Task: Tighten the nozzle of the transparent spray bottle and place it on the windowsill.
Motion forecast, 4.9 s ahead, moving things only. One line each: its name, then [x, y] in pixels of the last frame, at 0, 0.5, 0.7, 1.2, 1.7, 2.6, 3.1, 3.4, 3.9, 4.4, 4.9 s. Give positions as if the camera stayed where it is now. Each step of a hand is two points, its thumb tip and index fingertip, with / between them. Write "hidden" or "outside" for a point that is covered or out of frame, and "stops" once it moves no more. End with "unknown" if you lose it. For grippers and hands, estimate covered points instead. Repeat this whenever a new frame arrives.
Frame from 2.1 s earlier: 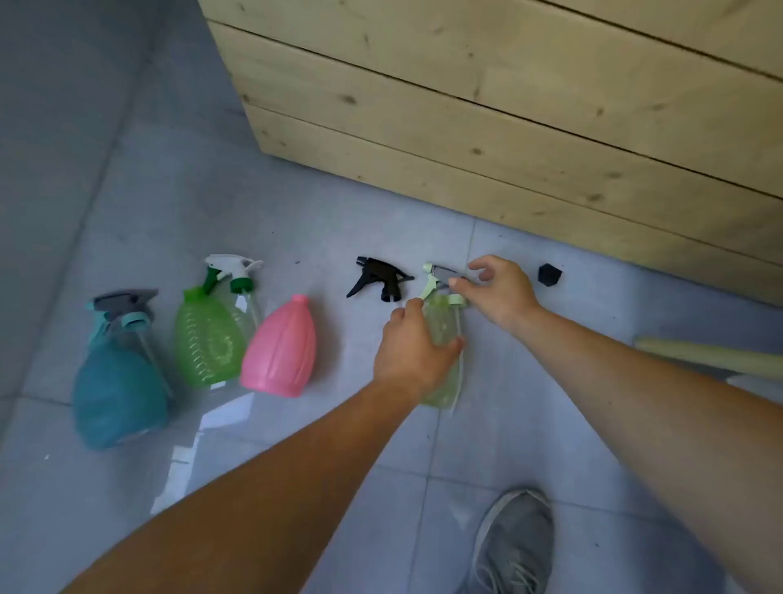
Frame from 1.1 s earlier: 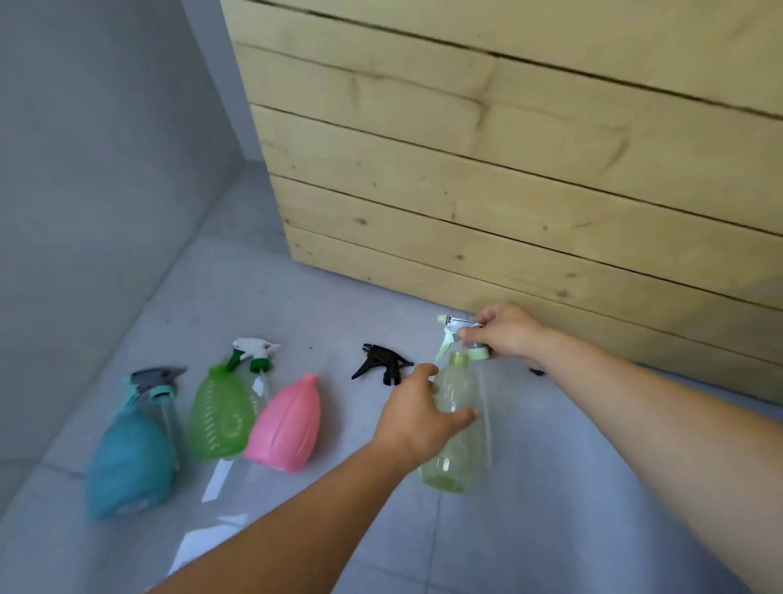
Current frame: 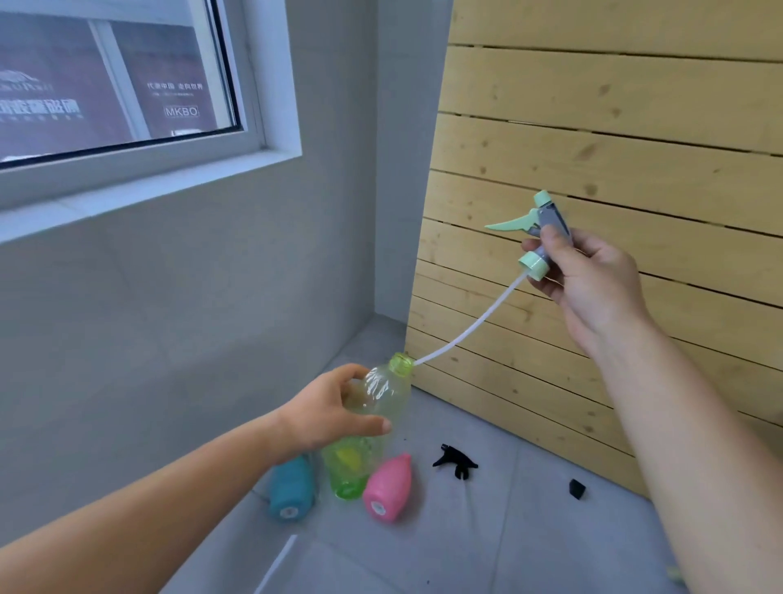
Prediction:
transparent pale green bottle: [373, 414] [377, 427] [393, 419] [390, 422] [398, 416] [401, 421] [399, 420] [403, 415] [404, 416] [403, 405] [389, 393]
grey and mint spray nozzle: [546, 225] [485, 261] [437, 305] [438, 314] [448, 314] [452, 312] [450, 312] [454, 307] [436, 301] [440, 299] [428, 289]
left hand: [393, 431]/[379, 386] [398, 441]/[389, 398] [413, 416]/[410, 387] [412, 400]/[416, 388] [426, 395]/[423, 385] [433, 398]/[427, 384] [431, 398]/[427, 382] [435, 396]/[429, 375] [426, 375]/[426, 379] [428, 369]/[418, 378] [405, 360]/[395, 377]
right hand: [546, 229]/[536, 233] [481, 267]/[479, 265] [436, 313]/[436, 312] [429, 349]/[424, 320] [432, 336]/[429, 318] [427, 336]/[431, 327] [429, 341]/[429, 323] [433, 329]/[435, 324] [432, 334]/[432, 330] [431, 331]/[428, 325] [420, 318]/[415, 313]

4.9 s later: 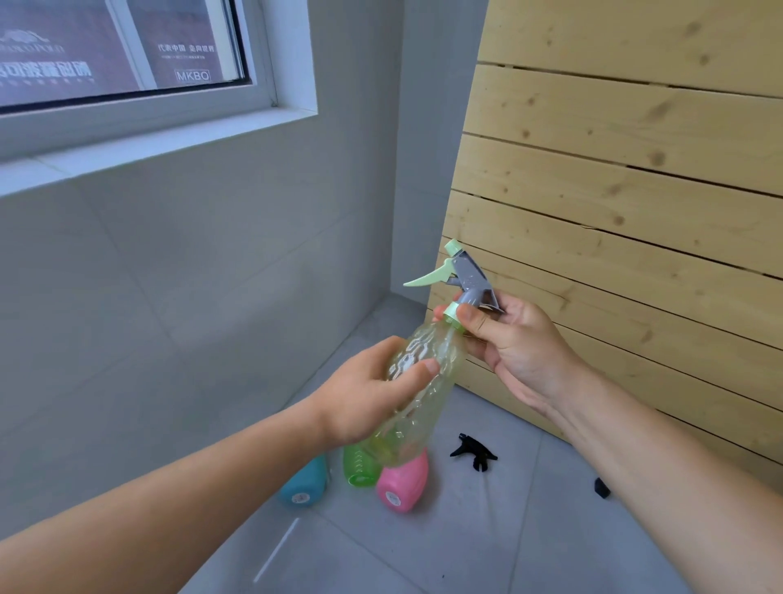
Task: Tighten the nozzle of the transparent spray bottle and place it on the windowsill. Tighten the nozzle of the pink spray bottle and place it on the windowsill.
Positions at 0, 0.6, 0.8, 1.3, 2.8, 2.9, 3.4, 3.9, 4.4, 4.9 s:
transparent pale green bottle: [416, 392] [302, 190] [252, 95] [209, 72] stops
grey and mint spray nozzle: [466, 273] [268, 39] outside outside hidden hidden hidden hidden hidden hidden
pink bottle: [403, 483] [403, 483] [403, 483] [403, 483] [403, 483] [403, 483] [415, 473] [426, 496] [445, 480] [424, 409]
black spray nozzle: [475, 449] [475, 449] [475, 449] [475, 449] [475, 449] [475, 449] [473, 444] [475, 454] [474, 400] [512, 294]
left hand: [440, 359]/[424, 375] [290, 180]/[282, 175] [241, 86]/[230, 75] [195, 57]/[179, 51] [446, 372]/[429, 370] [457, 407]/[437, 400] [424, 453]/[414, 449] [444, 491]/[420, 462] [460, 479]/[441, 432] [445, 428]/[427, 381]
right hand: [457, 308]/[448, 300] [310, 191]/[307, 140] [253, 101]/[261, 40] [217, 72]/[219, 40] [484, 389]/[488, 382] [491, 415]/[496, 410] [466, 445]/[474, 443] [469, 458]/[481, 454] [469, 408]/[471, 403] [506, 302]/[504, 295]

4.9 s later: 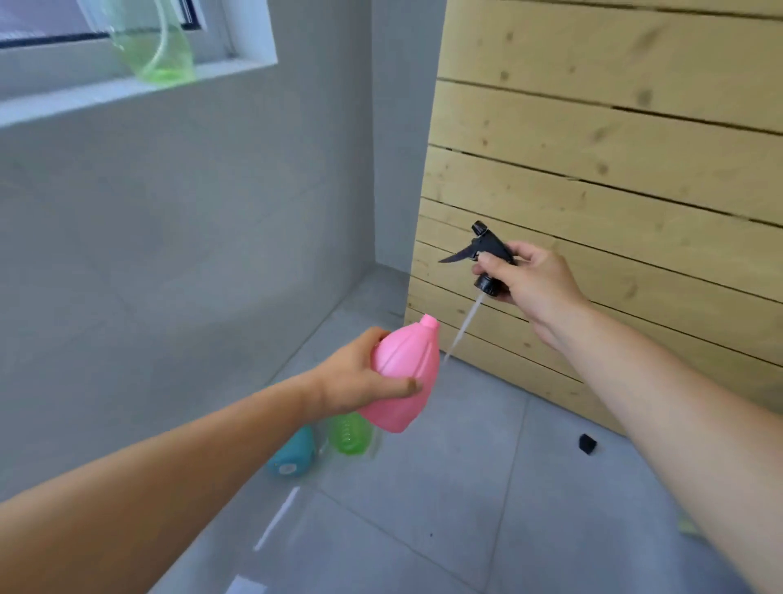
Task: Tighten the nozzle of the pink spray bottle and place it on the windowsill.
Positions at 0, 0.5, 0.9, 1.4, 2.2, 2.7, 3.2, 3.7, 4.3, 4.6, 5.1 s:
pink bottle: [403, 374] [383, 385] [415, 376] [419, 369] [423, 348] [426, 361] [422, 374] [425, 365] [420, 374] [424, 365] [432, 365]
black spray nozzle: [488, 249] [563, 176] [481, 246] [481, 269] [492, 255] [480, 259] [465, 271] [472, 261] [455, 246] [461, 244] [457, 235]
left hand: [420, 389]/[404, 344] [400, 411]/[390, 337] [426, 396]/[415, 338] [443, 394]/[415, 331] [449, 388]/[406, 316] [451, 379]/[411, 340] [454, 370]/[420, 345] [452, 359]/[421, 329] [427, 336]/[442, 349] [452, 342]/[429, 333] [436, 331]/[431, 339]
right hand: [482, 258]/[481, 250] [548, 190]/[543, 183] [471, 266]/[460, 259] [453, 291]/[457, 284] [459, 283]/[462, 290] [457, 284]/[458, 288] [450, 291]/[446, 303] [456, 281]/[451, 293] [449, 276]/[438, 283] [452, 276]/[444, 280] [457, 266]/[442, 271]

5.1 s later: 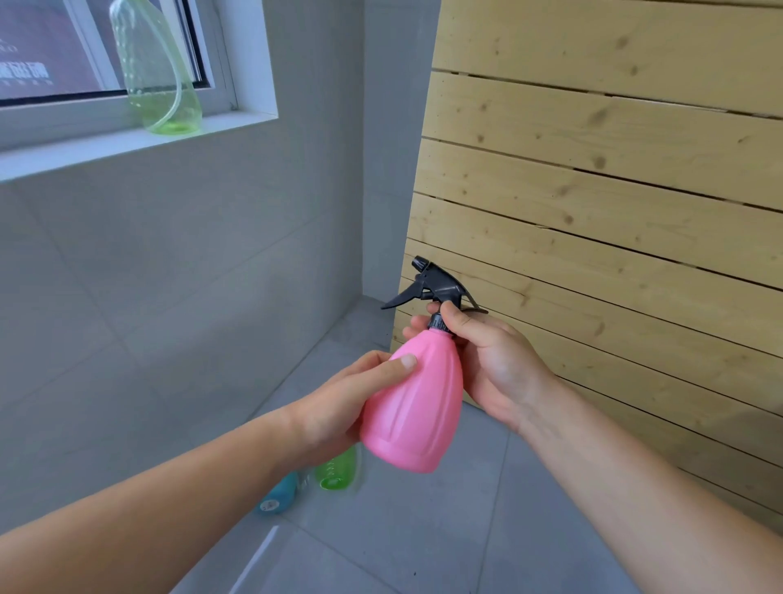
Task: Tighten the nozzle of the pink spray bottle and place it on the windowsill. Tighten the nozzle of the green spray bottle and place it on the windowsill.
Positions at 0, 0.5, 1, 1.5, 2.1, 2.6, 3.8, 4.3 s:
pink bottle: [415, 400] [407, 391] [257, 229] [53, 65] [54, 85] stops
black spray nozzle: [437, 284] [434, 281] [215, 95] outside outside outside stops
left hand: [418, 369]/[414, 375] [414, 353]/[415, 360] [226, 208]/[239, 190] [18, 40]/[16, 32] [34, 75]/[19, 62] [15, 70]/outside [343, 439]/[315, 434] [348, 435]/[331, 440]
right hand: [437, 309]/[425, 312] [434, 297]/[420, 312] [263, 219]/[275, 173] [66, 50]/[70, 12] [64, 78]/[71, 39] [91, 94]/[117, 66] [358, 416]/[367, 416] [349, 419]/[365, 414]

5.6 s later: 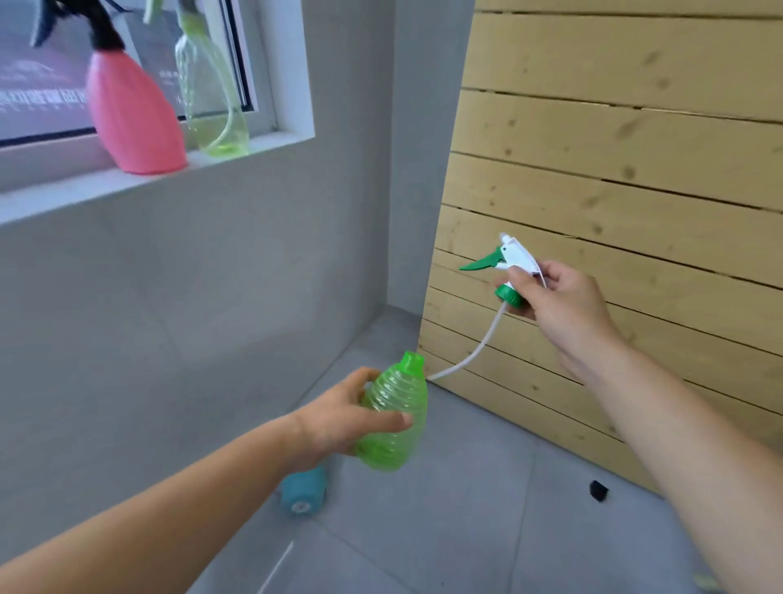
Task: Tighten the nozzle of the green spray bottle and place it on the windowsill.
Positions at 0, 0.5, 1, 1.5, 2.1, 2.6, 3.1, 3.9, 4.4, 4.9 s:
green ribbed bottle: [394, 413] [405, 431] [418, 426] [418, 434] [417, 430] [414, 425] [414, 410] [405, 395] [263, 267] [3, 112]
white and green spray nozzle: [515, 261] [538, 250] [450, 320] [447, 325] [451, 323] [448, 321] [439, 301] [434, 291] [233, 135] outside
left hand: [412, 426]/[398, 390] [426, 448]/[409, 401] [438, 434]/[425, 393] [437, 430]/[430, 402] [438, 425]/[429, 397] [434, 419]/[429, 394] [427, 393]/[430, 382] [433, 378]/[412, 359] [249, 247]/[252, 250] outside
right hand: [512, 271]/[508, 270] [536, 266]/[527, 257] [445, 338]/[439, 327] [425, 348]/[435, 338] [428, 351]/[424, 332] [429, 355]/[429, 340] [439, 336]/[423, 328] [428, 324]/[423, 314] [275, 267]/[267, 231] outside/[29, 76]

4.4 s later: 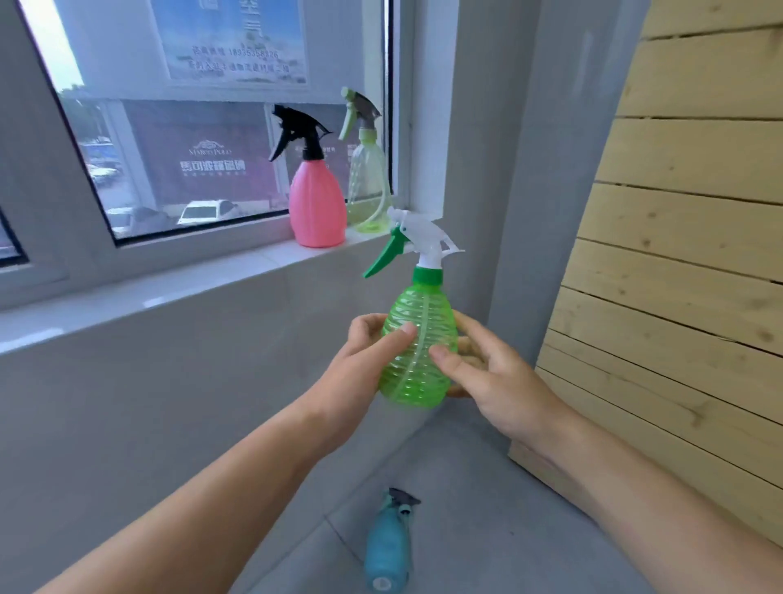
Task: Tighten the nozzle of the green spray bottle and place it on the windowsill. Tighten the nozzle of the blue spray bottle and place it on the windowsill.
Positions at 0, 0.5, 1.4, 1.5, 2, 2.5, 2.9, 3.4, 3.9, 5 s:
green ribbed bottle: [418, 345] [258, 211] [248, 219] stops
white and green spray nozzle: [420, 238] [234, 114] [228, 135] stops
blue bottle: [388, 550] [388, 550] [388, 550] [388, 550] [388, 550] [388, 550] [386, 550] [386, 553] [400, 532] [514, 567]
grey and blue spray nozzle: [403, 498] [403, 498] [403, 498] [403, 498] [403, 498] [403, 498] [403, 498] [397, 498] [438, 471] [625, 402]
left hand: [417, 329]/[404, 326] [250, 201]/[245, 196] [237, 202]/[211, 201] [225, 199]/[197, 196] [336, 340]/[328, 353] [390, 503]/[371, 500] [400, 519]/[370, 525] [400, 525]/[380, 540] [415, 518]/[402, 520] [555, 586]/[526, 519]
right hand: [432, 348]/[425, 313] [255, 207]/[271, 185] [248, 211]/[276, 183] [257, 214]/[283, 190] [385, 363]/[386, 365] [412, 486]/[418, 488] [396, 489]/[411, 486] [395, 506]/[406, 506] [434, 478]/[434, 477] [622, 421]/[614, 407]

